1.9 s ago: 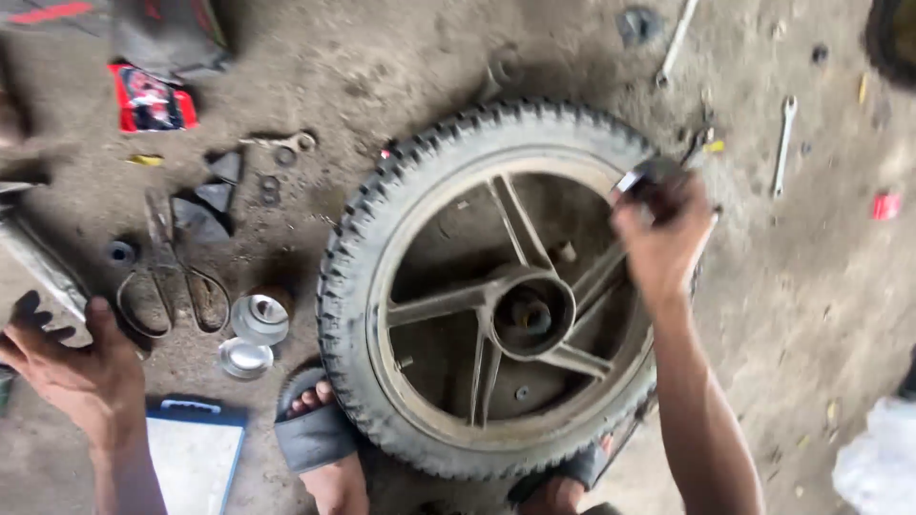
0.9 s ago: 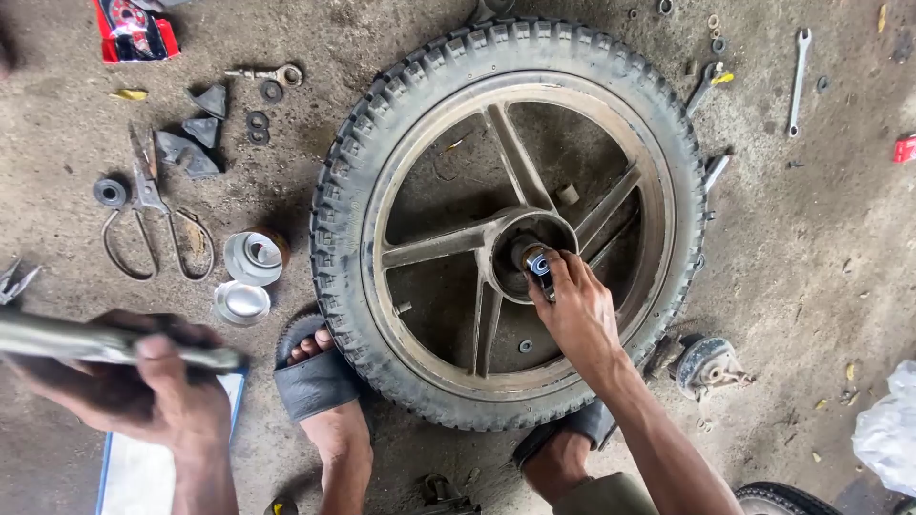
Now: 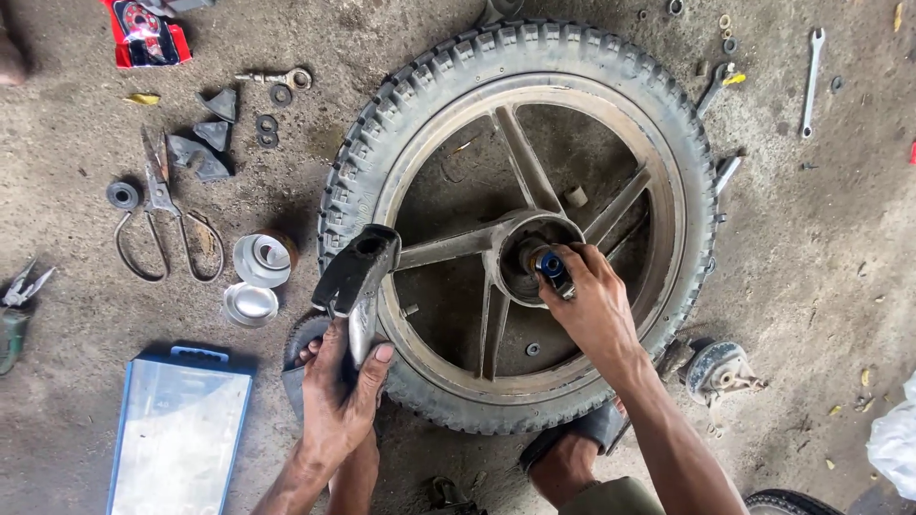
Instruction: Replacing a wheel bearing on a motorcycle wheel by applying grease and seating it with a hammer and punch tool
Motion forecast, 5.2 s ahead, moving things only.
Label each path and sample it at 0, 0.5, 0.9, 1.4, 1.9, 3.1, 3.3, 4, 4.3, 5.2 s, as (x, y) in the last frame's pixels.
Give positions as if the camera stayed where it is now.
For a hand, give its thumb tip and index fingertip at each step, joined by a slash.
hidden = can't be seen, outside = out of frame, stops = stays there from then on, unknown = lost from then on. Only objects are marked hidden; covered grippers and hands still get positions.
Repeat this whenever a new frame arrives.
metal claw hammer: (359, 326) (362, 327) (475, 313) (513, 288) (508, 285) (498, 291) (493, 287) (477, 289) (478, 289) (506, 293)
left hand: (386, 350)/(377, 329) (386, 352)/(358, 307) (480, 341)/(473, 297) (516, 307)/(519, 267) (511, 306)/(515, 267) (505, 309)/(504, 268) (501, 306)/(499, 265) (486, 309)/(483, 271) (487, 308)/(484, 269) (511, 313)/(509, 272)

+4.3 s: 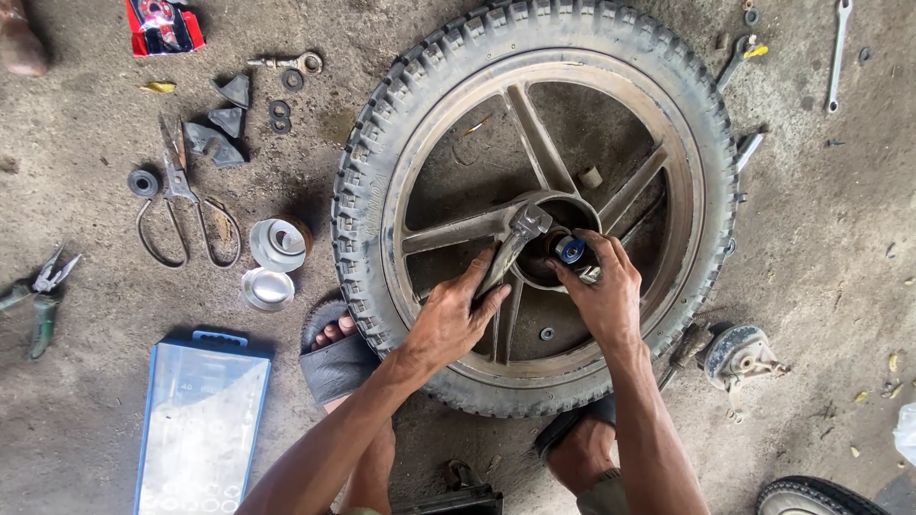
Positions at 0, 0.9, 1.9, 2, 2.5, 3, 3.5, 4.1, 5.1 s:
metal claw hammer: (494, 275) (520, 278) (543, 304) (540, 301) (535, 303) (516, 294) (515, 292) (486, 303) (479, 319)
left hand: (503, 293)/(499, 254) (527, 299)/(524, 258) (553, 330)/(554, 287) (555, 327)/(553, 284) (547, 329)/(548, 291) (524, 326)/(527, 287) (519, 326)/(523, 288) (504, 333)/(489, 291) (488, 353)/(470, 303)
right hand: (552, 262)/(578, 234) (551, 271)/(579, 235) (553, 266)/(577, 237) (549, 266)/(574, 237) (544, 266)/(569, 235) (546, 265)/(574, 235) (548, 265)/(579, 237) (576, 283)/(578, 259) (581, 266)/(585, 221)

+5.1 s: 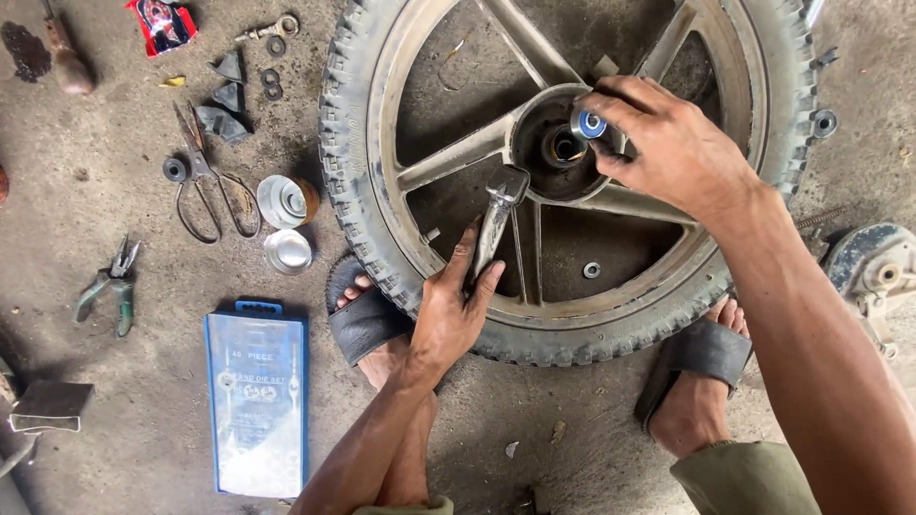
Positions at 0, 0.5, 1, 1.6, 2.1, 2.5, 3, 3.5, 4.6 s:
metal claw hammer: (487, 243) (493, 245) (487, 246) (515, 218) (488, 203) (397, 188) (370, 214) (355, 231) (355, 231)
blue-sealed wheel bearing: (590, 123) (571, 145) (571, 147) (576, 147) (597, 131) (596, 161) hidden hidden hidden
left hand: (497, 275)/(471, 224) (503, 274)/(489, 231) (500, 274)/(487, 233) (524, 246)/(507, 204) (504, 242)/(483, 200) (420, 233)/(398, 190) (385, 252)/(374, 211) (570, 151)/(564, 125) (567, 143)/(569, 133)
right hand: (592, 157)/(585, 100) (574, 166)/(571, 131) (599, 161)/(577, 138) (589, 169)/(576, 135) (593, 162)/(607, 111) (582, 173)/(587, 145) (585, 171)/(582, 160) (591, 170)/(585, 166) (588, 143)/(594, 119)

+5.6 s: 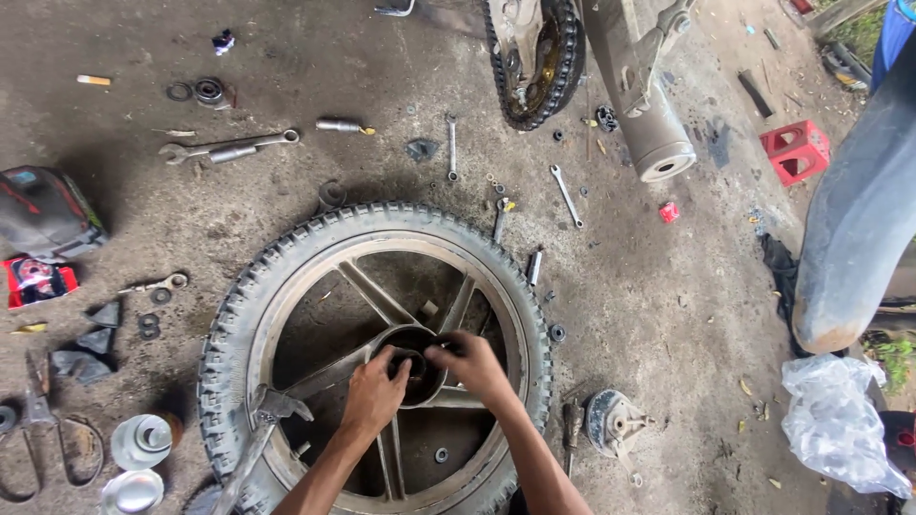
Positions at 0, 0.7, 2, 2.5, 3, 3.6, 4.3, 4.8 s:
left hand: (409, 363)/(402, 355) (398, 361)/(402, 359) (398, 363)/(407, 354) (398, 362)/(407, 354) (394, 361)/(402, 355) (401, 381)/(408, 356) (397, 391)/(395, 365) (397, 391)/(400, 364)
right hand: (431, 355)/(432, 348) (422, 374)/(426, 358) (424, 365)/(421, 361) (426, 365)/(421, 361) (415, 369)/(418, 359) (412, 382)/(404, 361) (417, 389)/(402, 360) (418, 390)/(404, 357)

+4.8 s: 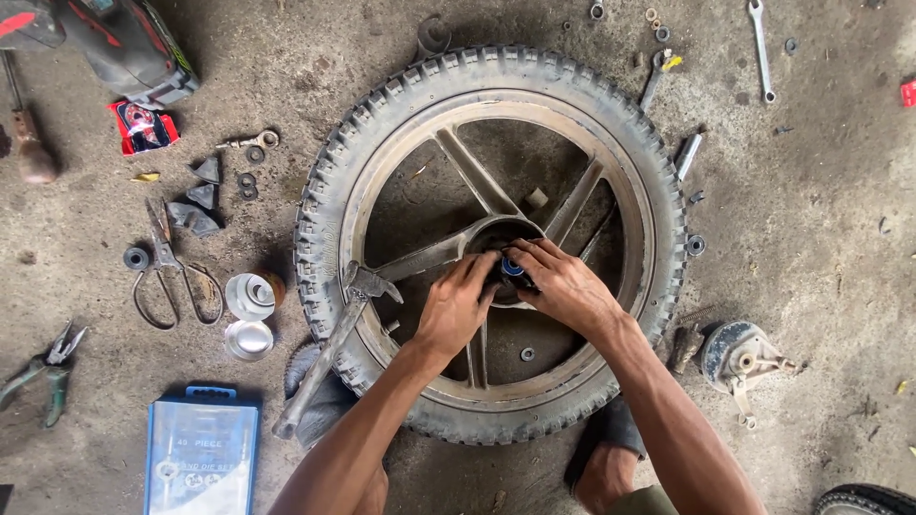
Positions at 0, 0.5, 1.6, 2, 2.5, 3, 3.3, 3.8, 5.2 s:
left hand: (494, 287)/(500, 259) (504, 276)/(507, 280) (513, 281)/(505, 272) (521, 282)/(506, 263) (518, 285)/(503, 261) (514, 282)/(502, 260) (517, 282)/(502, 260) (508, 284)/(501, 249) (505, 285)/(495, 251)
right hand: (517, 290)/(507, 252) (523, 288)/(520, 263) (524, 292)/(519, 260) (525, 292)/(520, 260) (524, 290)/(518, 261) (523, 291)/(513, 253) (522, 290)/(513, 249) (521, 290)/(535, 251) (503, 302)/(516, 262)

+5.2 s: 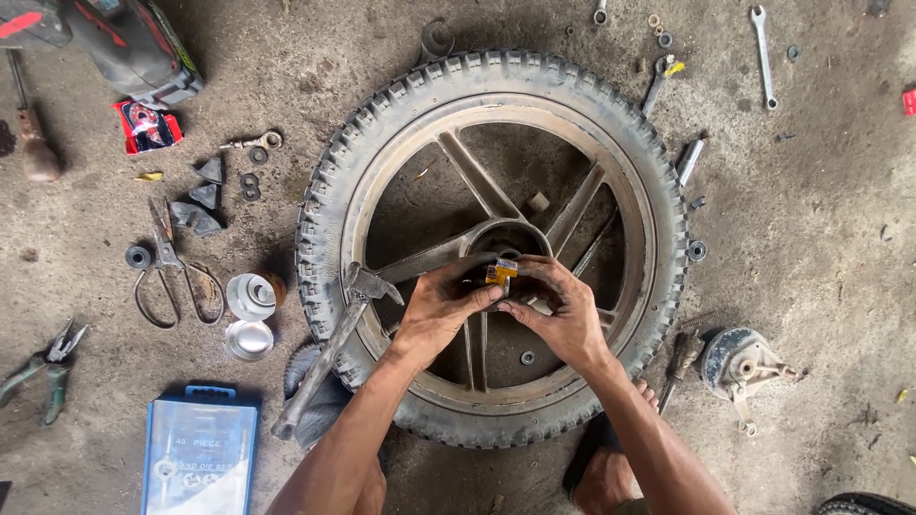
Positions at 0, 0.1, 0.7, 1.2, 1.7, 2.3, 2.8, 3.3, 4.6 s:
blue-sealed wheel bearing: (505, 270) (500, 278) (508, 287) (501, 288) (515, 276) (513, 273) stops
left hand: (506, 289)/(496, 255) (507, 290)/(496, 255) (499, 283)/(500, 260) (510, 298)/(501, 263) (475, 312)/(462, 278) (379, 312)/(365, 287) (494, 292)/(499, 268) (497, 297)/(503, 276) (495, 280)/(499, 257)
right hand: (504, 306)/(517, 266) (505, 308)/(525, 257) (508, 308)/(506, 279) (509, 308)/(507, 272) (511, 296)/(515, 271) (512, 290)/(506, 263) (502, 299)/(498, 258) (505, 300)/(502, 262) (513, 291)/(507, 253)

